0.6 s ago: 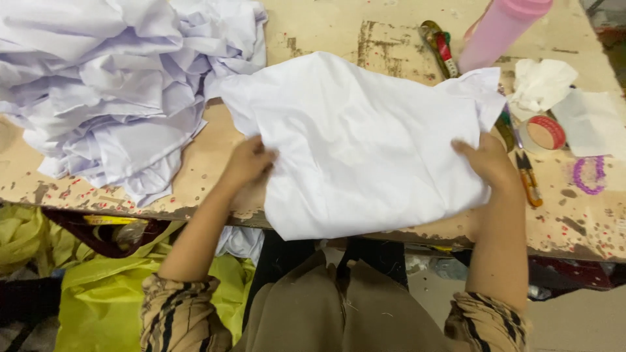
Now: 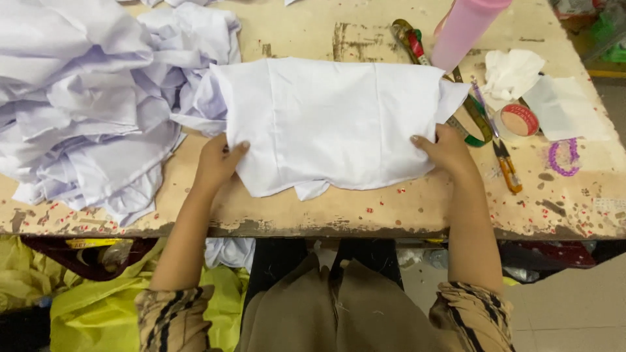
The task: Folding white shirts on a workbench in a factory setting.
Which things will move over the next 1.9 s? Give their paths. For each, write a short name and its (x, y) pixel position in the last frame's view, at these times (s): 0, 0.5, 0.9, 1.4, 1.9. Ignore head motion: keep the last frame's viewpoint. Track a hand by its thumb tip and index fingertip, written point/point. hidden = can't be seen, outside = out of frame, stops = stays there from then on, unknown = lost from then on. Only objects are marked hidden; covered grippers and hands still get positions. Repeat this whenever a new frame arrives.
white short-sleeved shirt: (331, 125) (321, 178) (311, 164) (341, 164) (333, 154)
left hand: (248, 148)/(237, 139) (220, 156)/(214, 140) (178, 151)/(163, 143) (300, 198)/(299, 162) (283, 193)/(285, 182)
right hand: (413, 144)/(423, 139) (359, 178)/(368, 143) (326, 169)/(327, 138) (408, 114)/(425, 89) (415, 126)/(410, 116)

